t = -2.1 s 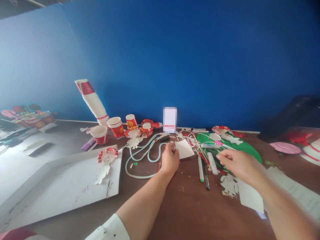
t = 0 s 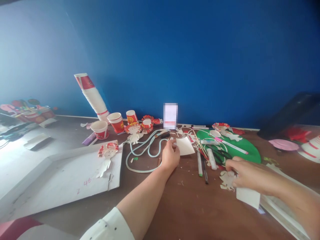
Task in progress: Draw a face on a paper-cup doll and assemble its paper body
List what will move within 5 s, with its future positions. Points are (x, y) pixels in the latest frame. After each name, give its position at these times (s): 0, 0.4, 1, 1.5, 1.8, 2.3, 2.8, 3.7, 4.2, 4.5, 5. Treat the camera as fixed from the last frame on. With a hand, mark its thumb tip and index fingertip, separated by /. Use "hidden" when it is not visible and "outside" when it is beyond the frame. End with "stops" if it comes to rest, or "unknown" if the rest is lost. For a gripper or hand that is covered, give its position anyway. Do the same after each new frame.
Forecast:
white paper square: (185, 146) (182, 141) (181, 162) (184, 170) (184, 170) (184, 170) (184, 170) (184, 170) (184, 170) (184, 170) (181, 166)
paper doll body cutout: (228, 180) (223, 174) (213, 164) (182, 173) (180, 170) (179, 169) (180, 169) (183, 170) stops
black pen: (205, 171) (205, 171) (205, 171) (205, 171) (205, 171) (206, 170) hidden hidden hidden hidden (227, 162)
left hand: (177, 148)/(176, 141) (174, 144)/(173, 138) (172, 161)/(174, 156) (184, 162)/(183, 162) (179, 162)/(177, 162) (175, 161)/(175, 162) (175, 161)/(176, 162) (179, 162)/(179, 160) (176, 159)/(177, 158) (177, 167)/(177, 173) (178, 173)/(180, 175)

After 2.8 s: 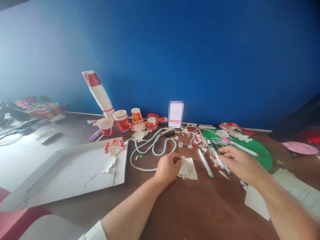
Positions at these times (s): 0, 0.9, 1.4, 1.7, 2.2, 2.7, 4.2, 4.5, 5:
left hand: (181, 161)/(181, 161) (184, 161)/(184, 159) (181, 158)/(182, 157) (182, 166)/(183, 173) (183, 172)/(185, 174) (182, 176)/(184, 176) stops

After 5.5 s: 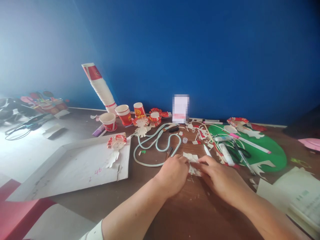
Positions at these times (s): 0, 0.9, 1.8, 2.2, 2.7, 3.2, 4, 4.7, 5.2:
left hand: (189, 171)/(188, 170) (186, 169)/(189, 169) (187, 169)/(189, 168) (182, 168)/(187, 170) (183, 169)/(185, 172) (183, 169)/(186, 172) (182, 169)/(186, 173) (186, 168)/(193, 165) (186, 170)/(190, 169)
right hand: (204, 170)/(193, 167) (202, 171)/(191, 165) (205, 168)/(194, 154) (198, 171)/(191, 165) (198, 168)/(196, 168) (198, 169)/(194, 168) (198, 167)/(196, 166) (202, 170)/(195, 167) (215, 154)/(209, 150)

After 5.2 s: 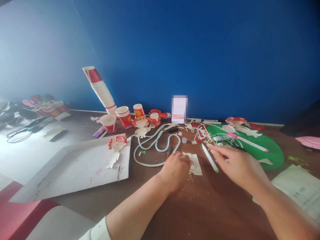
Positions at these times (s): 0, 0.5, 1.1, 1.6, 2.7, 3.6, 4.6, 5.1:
white marker with green end: (210, 159) (207, 150) (214, 142) (209, 143) (200, 148) (198, 148) (199, 147) (201, 148)
right hand: (213, 153)/(208, 150) (206, 151)/(204, 148) (210, 144)/(203, 137) (201, 151)/(198, 149) (196, 153)/(194, 153) (195, 153)/(194, 153) (196, 154)/(194, 155) (197, 155)/(196, 156)

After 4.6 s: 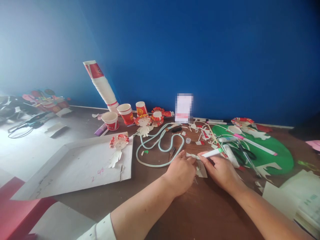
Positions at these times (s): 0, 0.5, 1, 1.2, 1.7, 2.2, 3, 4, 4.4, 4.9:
white marker with green end: (211, 153) (213, 153) (214, 154) (215, 156) (216, 157) (216, 158) (216, 159) (215, 163) (222, 161) (217, 163)
right hand: (201, 156)/(198, 156) (202, 157)/(201, 158) (204, 159)/(203, 159) (204, 160)/(204, 161) (204, 161)/(203, 163) (204, 161)/(203, 162) (204, 162)/(203, 162) (203, 167)/(202, 169) (209, 165)/(206, 165) (205, 167)/(203, 167)

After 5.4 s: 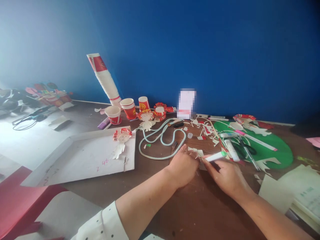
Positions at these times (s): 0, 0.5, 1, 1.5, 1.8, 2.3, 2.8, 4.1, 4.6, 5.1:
white marker with green end: (215, 157) (223, 155) (220, 155) (218, 155) (217, 155) (215, 154) (216, 155) (217, 159) stops
right hand: (204, 159)/(202, 160) (210, 157)/(207, 157) (206, 156)/(203, 154) (204, 157)/(201, 154) (203, 157)/(201, 154) (203, 156)/(201, 156) (203, 158)/(200, 158) (205, 161)/(203, 163) stops

